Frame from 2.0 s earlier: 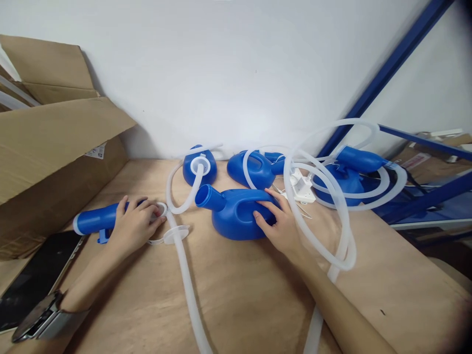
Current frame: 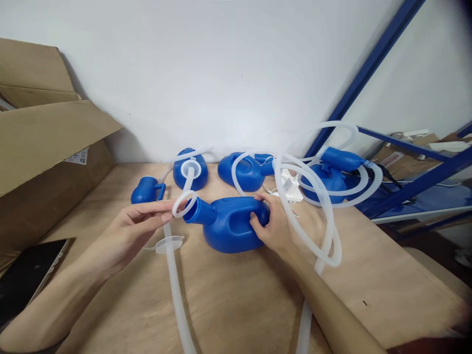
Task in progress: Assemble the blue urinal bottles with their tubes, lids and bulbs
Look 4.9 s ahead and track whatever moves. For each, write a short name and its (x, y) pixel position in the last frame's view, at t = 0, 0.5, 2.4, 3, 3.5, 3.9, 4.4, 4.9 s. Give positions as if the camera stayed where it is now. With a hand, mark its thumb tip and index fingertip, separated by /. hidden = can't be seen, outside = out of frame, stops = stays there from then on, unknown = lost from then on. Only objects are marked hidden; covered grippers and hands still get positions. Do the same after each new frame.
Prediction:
large blue urinal bottle: (230, 224) (232, 224) (238, 230) stops
blue funnel bulb with handle: (146, 191) (146, 191) (146, 191) (146, 191) (146, 189) (134, 195) (128, 202) (131, 197)
white plastic ring: (184, 204) (196, 204) hidden hidden (198, 218) stops
translucent lid with strap: (147, 225) (147, 225) (147, 225) (147, 225) (147, 225) (147, 225) (147, 229) (135, 229)
left hand: (174, 214)/(183, 208) (202, 212)/(201, 199) (208, 188)/(231, 195) (217, 203)/(224, 201) (158, 183)/(142, 175) (141, 197)/(128, 186) (138, 236)/(154, 219) (143, 223)/(143, 209)
right hand: (254, 211)/(253, 196) (256, 211)/(250, 199) (252, 215)/(257, 208) (252, 213)/(256, 206) (254, 211)/(256, 206) (254, 211)/(256, 206) (254, 213)/(254, 208) (254, 213)/(253, 209)

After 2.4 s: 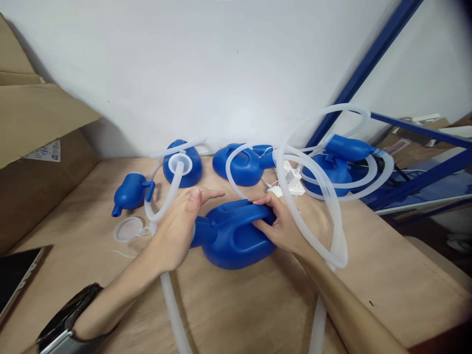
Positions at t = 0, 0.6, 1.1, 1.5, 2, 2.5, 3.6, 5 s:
large blue urinal bottle: (233, 235) (233, 235) (233, 233) (233, 232) (235, 235) (235, 234) (261, 232) (261, 232)
blue funnel bulb with handle: (131, 193) (131, 193) (129, 189) (118, 195) (109, 204) (112, 198) (95, 175) (230, 280)
translucent lid with strap: (129, 229) (129, 229) (129, 229) (129, 229) (129, 236) (110, 239) hidden (208, 271)
left hand: (195, 188)/(225, 194) (206, 207)/(217, 202) (142, 182)/(125, 173) (125, 198)/(111, 186) (123, 242)/(142, 221) (127, 227)/(127, 211) (110, 197)/(53, 158) (233, 267)/(256, 215)
right hand: (249, 214)/(255, 207) (249, 212)/(254, 205) (252, 210)/(254, 204) (252, 210)/(254, 204) (252, 212)/(251, 206) (252, 212)/(251, 207) (237, 266)/(228, 235) (223, 327)/(227, 232)

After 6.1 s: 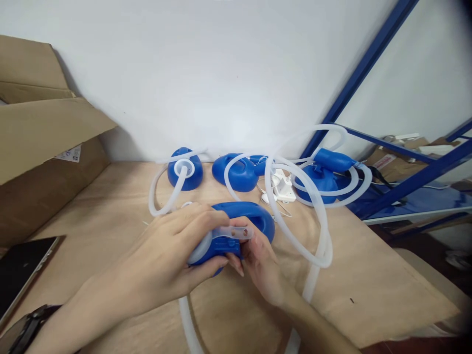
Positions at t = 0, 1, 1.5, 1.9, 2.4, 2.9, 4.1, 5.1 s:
blue funnel bulb with handle: (218, 250) (198, 251) (184, 232) (179, 235) (152, 215) hidden (122, 200) (124, 239)
translucent lid with strap: (202, 246) (188, 237) (194, 215) (192, 218) (128, 212) hidden (88, 189) (117, 211)
translucent corrugated tube with cap: (186, 317) (186, 317) (186, 317) (186, 317) (186, 317) (186, 317) (182, 307) (169, 300)
left hand: (223, 249)/(230, 230) (205, 223)/(214, 225) (178, 207)/(190, 207) (176, 215)/(192, 216) (160, 228)/(172, 183) unknown
right hand: (249, 226)/(218, 234) (212, 233)/(221, 232) (191, 223)/(200, 207) unknown

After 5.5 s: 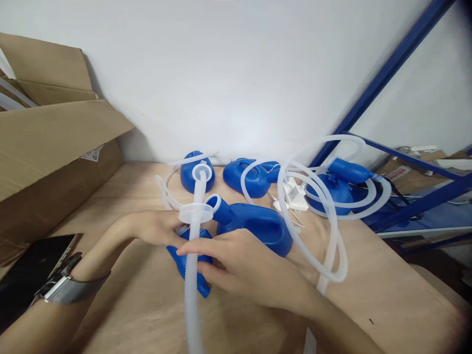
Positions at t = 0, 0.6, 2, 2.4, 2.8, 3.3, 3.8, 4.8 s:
large blue urinal bottle: (252, 224) (252, 224) (248, 238) (248, 238) (247, 239) (250, 249) (249, 252) (256, 254)
translucent corrugated tube with cap: (191, 300) (167, 297) (195, 307) (195, 305) (193, 308) (201, 296) (200, 287) (204, 291)
left hand: (196, 247)/(207, 241) (193, 195)/(197, 203) (205, 214)/(211, 208) (208, 223)/(212, 203) (207, 222)/(214, 204) (211, 228)/(222, 195) (216, 222)/(196, 215) (215, 229)/(191, 223)
right hand: (198, 264)/(174, 254) (187, 248)/(174, 235) (243, 238)/(231, 207) (241, 243)/(224, 207) (240, 245)/(226, 207) (236, 250)/(224, 210) (232, 247)/(225, 211) (225, 229)/(218, 201)

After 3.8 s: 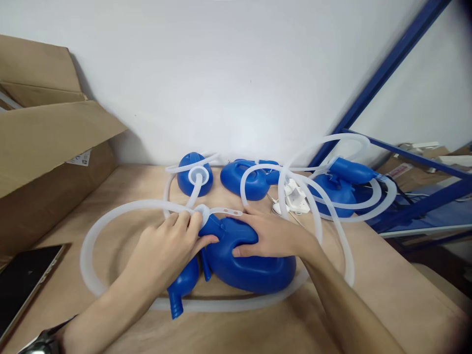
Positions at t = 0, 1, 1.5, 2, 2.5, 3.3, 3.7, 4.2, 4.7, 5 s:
large blue urinal bottle: (248, 262) (255, 266) (254, 268) (256, 267) (256, 270) (255, 271) (258, 270) (256, 270) stops
translucent corrugated tube with cap: (193, 306) (197, 309) (197, 312) (200, 314) (197, 318) (199, 325) (200, 323) (198, 327) stops
left hand: (212, 229)/(191, 222) (212, 236)/(187, 230) (219, 242)/(204, 219) (213, 241)/(209, 226) (193, 226)/(207, 222) (213, 219)/(212, 219) (204, 212)/(203, 219) (186, 251)/(195, 242) (236, 219)/(223, 229) (231, 224)/(218, 234)
right hand: (230, 256)/(223, 216) (222, 238)/(214, 206) (219, 257)/(203, 211) (222, 256)/(203, 214) (222, 258)/(199, 211) (219, 258)/(196, 212) (231, 237)/(209, 211) (233, 212)/(235, 233) (225, 238)/(233, 236) (227, 243)/(230, 235)

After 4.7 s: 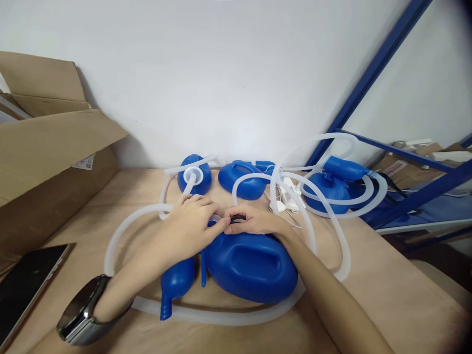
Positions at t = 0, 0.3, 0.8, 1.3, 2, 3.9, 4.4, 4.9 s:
large blue urinal bottle: (249, 264) (249, 263) (249, 266) (248, 266) (235, 239) (225, 223) stops
blue funnel bulb with handle: (178, 276) (178, 276) (178, 276) (178, 276) (178, 276) (220, 258) (189, 194) (188, 194)
translucent corrugated tube with cap: (193, 315) (192, 313) (192, 313) (191, 316) (197, 300) (135, 344) (128, 331) (123, 331)
left hand: (230, 215)/(219, 225) (224, 219)/(213, 229) (227, 218)/(208, 225) (223, 216)/(209, 223) (209, 200)/(199, 208) (192, 241)/(194, 210) (183, 199)/(178, 173) (199, 203)/(180, 177)
right hand: (220, 233)/(228, 231) (222, 237)/(225, 230) (220, 240)/(218, 230) (218, 234)/(222, 230) (268, 226)/(259, 220) (254, 190)/(264, 200) (246, 190)/(255, 200) (246, 199)/(237, 181)

